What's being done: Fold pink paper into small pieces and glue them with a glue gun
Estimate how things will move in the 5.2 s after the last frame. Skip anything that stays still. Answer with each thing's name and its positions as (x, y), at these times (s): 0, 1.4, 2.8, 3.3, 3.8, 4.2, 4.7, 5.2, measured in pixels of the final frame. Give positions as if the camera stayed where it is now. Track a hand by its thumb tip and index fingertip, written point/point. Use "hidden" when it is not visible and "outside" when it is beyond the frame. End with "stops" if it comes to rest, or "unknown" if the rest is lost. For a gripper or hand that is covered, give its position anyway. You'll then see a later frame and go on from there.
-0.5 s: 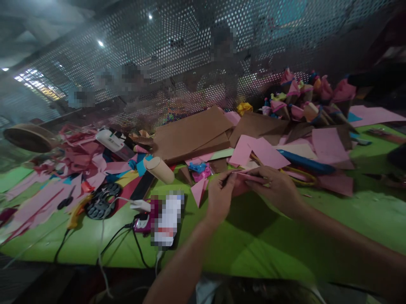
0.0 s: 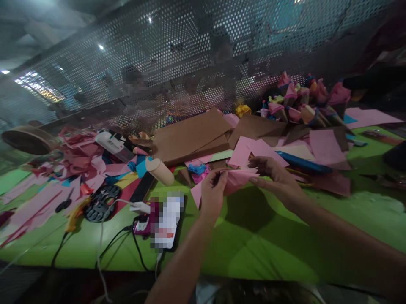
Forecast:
pink origami paper: (239, 179) (238, 184) (246, 188) (247, 189) (243, 192) (244, 194) (246, 193) (248, 195)
left hand: (228, 171)/(228, 171) (233, 176)/(230, 176) (241, 189)/(236, 195) (240, 181)/(233, 181) (230, 172)/(229, 180) (223, 170)/(226, 178) (244, 186)/(244, 189) (244, 192)/(246, 196)
right hand: (247, 176)/(249, 163) (246, 177)/(243, 176) (243, 184)/(244, 184) (245, 181)/(248, 180) (244, 183)/(248, 184) (243, 184)/(249, 187) (244, 181)/(247, 183) (243, 180)/(247, 184)

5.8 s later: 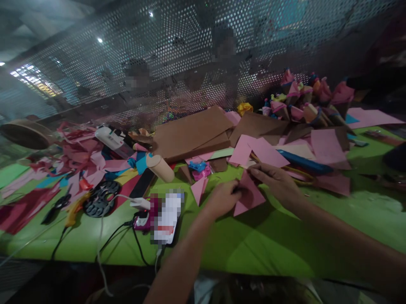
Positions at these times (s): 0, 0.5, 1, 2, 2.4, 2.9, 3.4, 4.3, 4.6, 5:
pink origami paper: (249, 194) (240, 178) (238, 176) (241, 172) (238, 179) (240, 181) (237, 185) (239, 180) stops
left hand: (240, 193)/(243, 196) (244, 178)/(244, 182) (245, 177)/(242, 179) (240, 177)/(236, 175) (240, 178)/(234, 178) (239, 178)/(237, 180) (237, 177)/(245, 179) (246, 180)/(241, 183) stops
right hand: (249, 171)/(248, 178) (245, 177)/(250, 183) (245, 179)/(253, 186) (248, 177)/(257, 185) (247, 177)/(249, 178) (249, 178)/(247, 172) (249, 179)/(249, 179) (249, 176)/(250, 175) (251, 176)/(251, 173) (252, 172)/(253, 172)

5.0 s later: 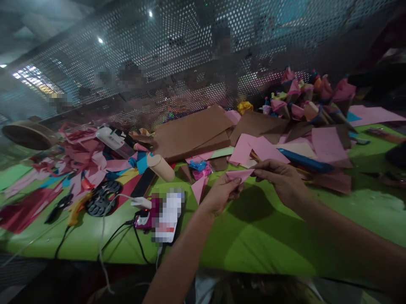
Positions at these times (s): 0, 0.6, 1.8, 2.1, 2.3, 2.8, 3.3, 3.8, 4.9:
pink origami paper: (239, 176) (238, 178) (243, 179) (244, 173) (244, 172) (245, 174) (253, 179) (243, 177) (237, 178)
left hand: (247, 178)/(241, 181) (246, 180)/(240, 180) (237, 180)/(235, 176) (240, 173)/(234, 171) (243, 177)/(242, 184) (240, 178)/(240, 188) (246, 183)/(245, 191) (233, 173)/(233, 174) (236, 173)/(234, 175)
right hand: (252, 171)/(252, 171) (249, 172)/(251, 178) (243, 182)/(248, 183) (244, 178)/(250, 181) (244, 179)/(248, 181) (243, 184)/(249, 184) (251, 171)/(255, 174) (252, 174)/(255, 174) (244, 177)/(246, 178)

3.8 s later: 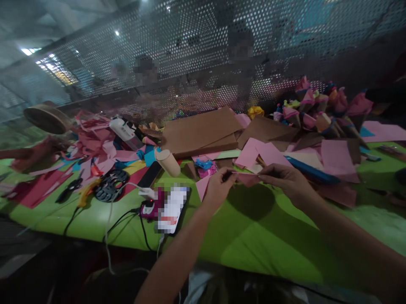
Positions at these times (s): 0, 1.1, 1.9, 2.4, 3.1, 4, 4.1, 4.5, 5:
pink origami paper: (247, 179) (241, 179) (248, 179) (248, 179) (233, 176) (238, 181) (240, 182) stops
left hand: (239, 174)/(238, 175) (241, 174)/(238, 176) (243, 177)/(241, 180) (245, 178)/(244, 182) (233, 170)/(234, 172) (236, 174)/(236, 175) (237, 175)/(237, 177) stops
right hand: (258, 177)/(260, 177) (250, 179)/(250, 180) (256, 180)/(260, 182) (253, 183)/(260, 183) (238, 176)/(243, 179) (242, 179)/(244, 180) (241, 179)/(243, 181) (241, 178)/(245, 181) (244, 175)/(249, 179)

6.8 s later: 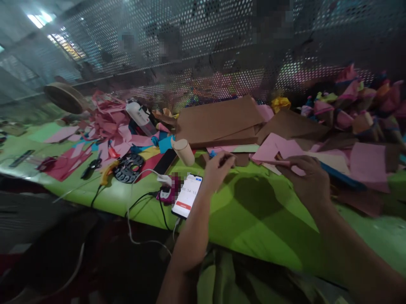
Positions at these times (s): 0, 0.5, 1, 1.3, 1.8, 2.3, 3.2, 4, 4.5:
pink origami paper: (274, 163) (276, 160) (275, 161) (274, 161) (274, 161) (273, 162) (264, 166) (258, 172) (256, 172)
folded pink paper triangle: (217, 178) (217, 178) (217, 178) (223, 187) (224, 189) (225, 192) (251, 171) (255, 176) (254, 175)
left hand: (235, 160)/(237, 161) (217, 179)/(218, 175) (222, 183)/(219, 172) (222, 183)/(220, 172) (223, 185)/(223, 172) (228, 186)/(231, 171) (247, 174)/(248, 169) (242, 176)/(252, 170) (245, 181)/(255, 169)
right hand: (277, 164)/(277, 166) (274, 165)/(274, 159) (273, 168)/(276, 164) (273, 168)/(275, 164) (271, 168)/(274, 164) (271, 169)/(272, 162) (266, 171)/(265, 172) (260, 174)/(259, 178) (262, 173)/(262, 179)

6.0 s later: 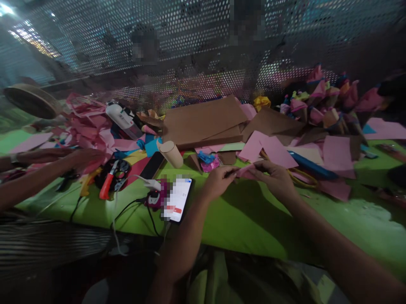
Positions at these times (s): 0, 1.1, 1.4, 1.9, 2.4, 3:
pink origami paper: (246, 172) (241, 164) (242, 164) (242, 167) (247, 174) (253, 172)
left hand: (237, 174)/(242, 170) (237, 165)/(234, 173) (239, 166)/(235, 174) (239, 168)/(234, 177) (243, 176)/(245, 181) (239, 170)/(239, 169)
right hand: (248, 169)/(248, 168) (249, 169)/(249, 160) (250, 167)/(252, 165) (248, 170)/(248, 171) (244, 172)/(246, 173) (255, 165)/(258, 167)

